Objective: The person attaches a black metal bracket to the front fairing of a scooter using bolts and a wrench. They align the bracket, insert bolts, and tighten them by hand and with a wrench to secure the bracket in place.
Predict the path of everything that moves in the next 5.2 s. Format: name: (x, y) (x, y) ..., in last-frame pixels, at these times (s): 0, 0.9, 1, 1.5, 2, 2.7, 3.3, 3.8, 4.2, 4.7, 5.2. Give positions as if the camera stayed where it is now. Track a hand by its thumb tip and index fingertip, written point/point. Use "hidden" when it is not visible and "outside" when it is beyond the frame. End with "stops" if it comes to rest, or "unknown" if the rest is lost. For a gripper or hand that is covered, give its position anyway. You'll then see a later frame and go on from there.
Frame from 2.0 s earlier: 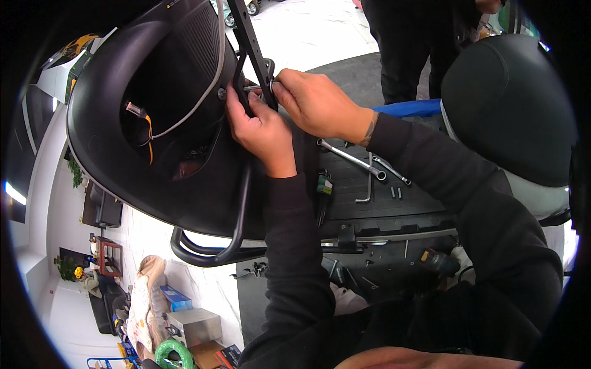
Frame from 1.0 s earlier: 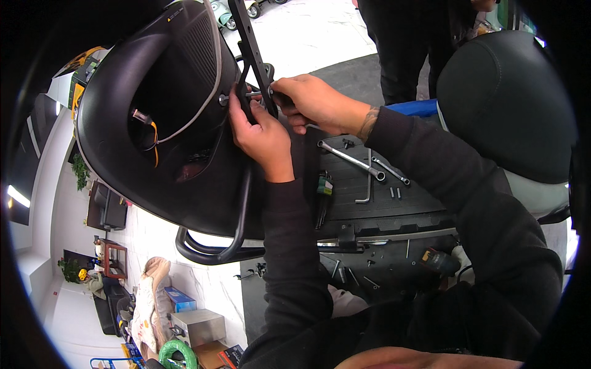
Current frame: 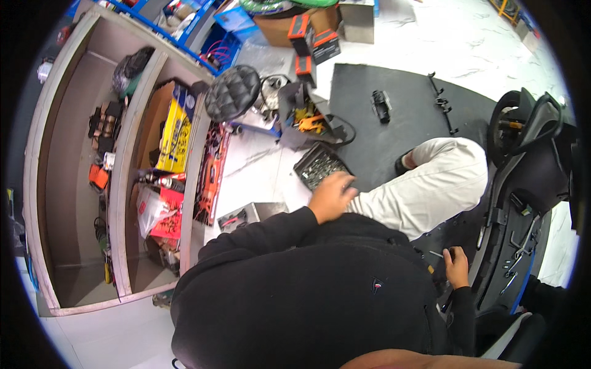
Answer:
small silver offset ring wrench: (519, 260) (519, 260) (519, 260) (516, 253) (558, 248) (569, 228) hidden hidden hidden hidden hidden
left hand: (353, 199)/(354, 186) (441, 138)/(448, 124) (457, 159)/(464, 145) (470, 161)/(474, 149) (540, 202)/(528, 213) (562, 203)/(557, 205) (564, 174)/(558, 179) (565, 182)/(559, 188) (564, 193)/(557, 198) (564, 197)/(557, 201) (565, 198)/(558, 204)
right hand: (447, 252)/(451, 252) (502, 255)/(503, 258) (512, 264)/(514, 266) (512, 252)/(513, 254) (548, 246)/(554, 243) (561, 232)/(561, 230) unknown

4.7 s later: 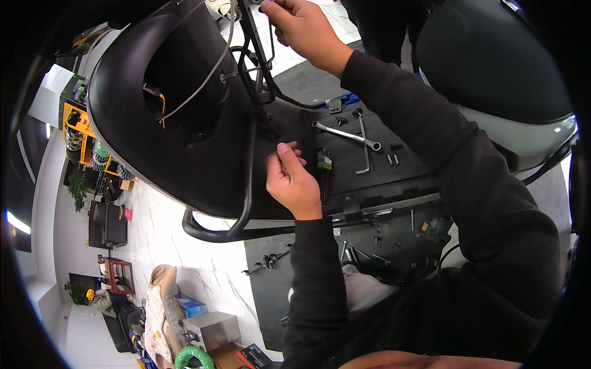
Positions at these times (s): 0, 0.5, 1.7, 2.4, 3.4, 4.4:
small silver offset ring wrench: (272, 39) (281, 62) (286, 54) (272, 129) (331, 190) (282, 74)
left hand: (283, 144)/(295, 145) (282, 143)/(297, 143) (271, 158)/(288, 156) (273, 149)/(282, 138) (294, 155)/(296, 156) (234, 170)/(263, 153)
right hand: (263, 4)/(263, 13) (279, 52)/(279, 61) (288, 39)/(289, 52) (274, 127)/(270, 123) (344, 188)/(339, 184) (281, 81)/(276, 71)

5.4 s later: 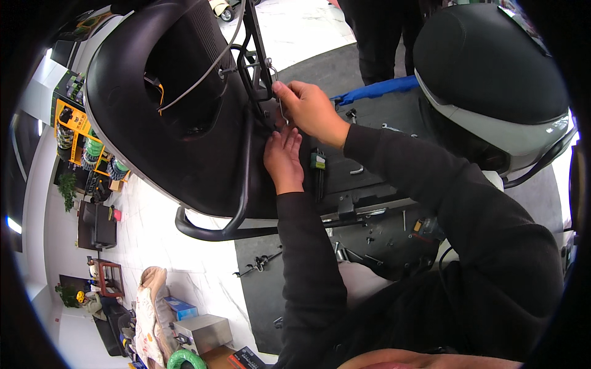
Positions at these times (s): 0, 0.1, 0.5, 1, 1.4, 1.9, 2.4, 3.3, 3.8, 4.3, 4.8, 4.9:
small silver offset ring wrench: (279, 95) (276, 97) (274, 83) (295, 83) (280, 86) (281, 87) (279, 87) (275, 85) (276, 44) (279, 51) (272, 91) (274, 100)
black metal bracket with holes: (260, 46) (259, 44) (260, 43) (259, 44) (257, 44) (258, 45) (259, 46) (258, 45) (261, 43) (256, 47) (247, 52) (249, 51)
right hand: (275, 89)/(279, 107) (269, 93)/(273, 111) (265, 88)/(264, 97) (298, 85)/(284, 87) (282, 88)/(268, 92) (282, 84)/(270, 95) (279, 82)/(275, 99) (261, 103)/(276, 71) (258, 39)/(272, 55) (280, 37)/(278, 46) (279, 99)/(271, 107) (282, 114)/(279, 95)

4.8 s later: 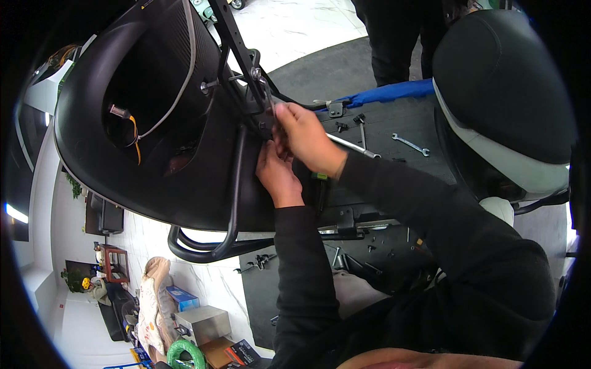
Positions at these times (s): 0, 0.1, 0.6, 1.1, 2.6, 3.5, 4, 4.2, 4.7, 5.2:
small silver offset ring wrench: (269, 98) (269, 110) (253, 101) (275, 67) hidden (284, 32) (329, 76) (326, 137) (299, 112) (263, 79)
black metal bracket with holes: (241, 54) (242, 53) (242, 49) (245, 53) (251, 59) (248, 42) (238, 52) stops
long silver bolt: (236, 77) (237, 77) (232, 81) (244, 74) (234, 86) (257, 63) (235, 78) stops
left hand: (269, 142)/(274, 134) (271, 141)/(278, 132) (271, 138)/(274, 133) (272, 140)/(273, 134) (277, 134)/(284, 129) (277, 135)/(281, 129) (291, 134)/(281, 141) (304, 128)/(325, 125) (300, 113)/(300, 104) (257, 136)/(255, 130)
right hand: (276, 108)/(268, 115) (278, 127)/(276, 103) (237, 111)/(240, 94) (269, 58)/(275, 67) (290, 137)/(289, 123) (288, 9)/(289, 20) (348, 84)/(330, 84) (355, 169)/(333, 149) (316, 131)/(306, 115) (262, 70)/(267, 98)

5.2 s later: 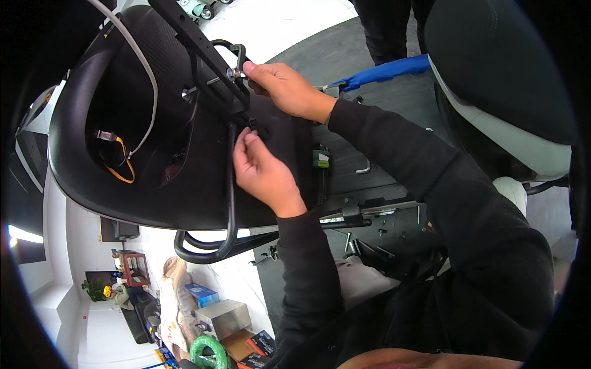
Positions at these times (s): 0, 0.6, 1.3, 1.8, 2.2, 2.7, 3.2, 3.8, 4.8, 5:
small silver offset ring wrench: (248, 76) (249, 79) (220, 76) (250, 52) (258, 92) (243, 87) (268, 80) (262, 80) (266, 73) (267, 84)
black metal bracket with holes: (211, 55) (220, 55) (224, 35) (222, 46) (221, 54) (217, 52) (226, 49) (233, 44) (249, 28) (251, 28)
long silver bolt: (215, 80) (216, 80) (185, 106) (221, 77) (218, 78) (206, 87) (218, 78) (226, 72) (241, 58) (236, 62)
left hand: (248, 133)/(246, 128) (264, 130)/(266, 125) (265, 123)/(270, 116) (265, 126)/(267, 121) (264, 128)/(267, 120) (264, 127)/(271, 115) (264, 127)/(268, 122) (265, 127)/(268, 121) (271, 119)/(272, 114) (271, 119)/(273, 115)
right hand: (244, 66)/(255, 94) (252, 72)/(264, 96) (197, 93)/(223, 80) (242, 37)/(253, 44) (263, 95)/(262, 113) (232, 123)/(229, 101) (278, 100)/(268, 70) (267, 100)/(256, 64) (267, 90)/(258, 54) (262, 113)/(270, 67)

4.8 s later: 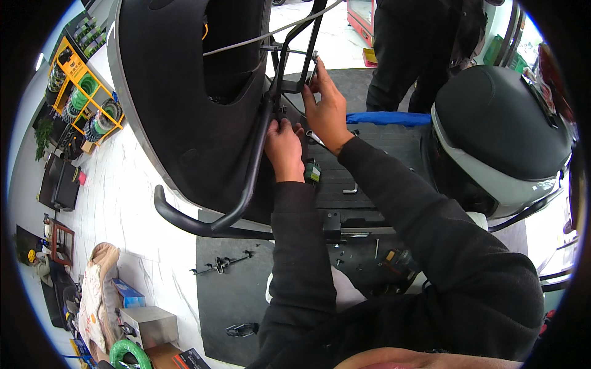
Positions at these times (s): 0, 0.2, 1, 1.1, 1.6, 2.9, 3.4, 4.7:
small silver offset ring wrench: (313, 74) (315, 82) (334, 66) (335, 69) (302, 67) (298, 62) (296, 65) (313, 77)
black metal bracket with holes: (314, 33) (315, 34) (312, 31) (309, 34) (278, 36) (262, 38) (260, 37) (265, 43)
left hand: (286, 119)/(284, 116) (284, 119)/(284, 117) (286, 119)/(284, 118) (289, 119)/(281, 119) (262, 168)/(258, 145) (291, 29)/(282, 25) (290, 34)/(279, 27) (279, 120)/(266, 116)
right hand: (303, 89)/(319, 55) (300, 103)/(322, 69) (334, 77)/(326, 56) (334, 75)/(325, 64) (305, 67)/(298, 73) (286, 66)/(280, 58) (284, 67)/(277, 62) (300, 67)/(304, 37)

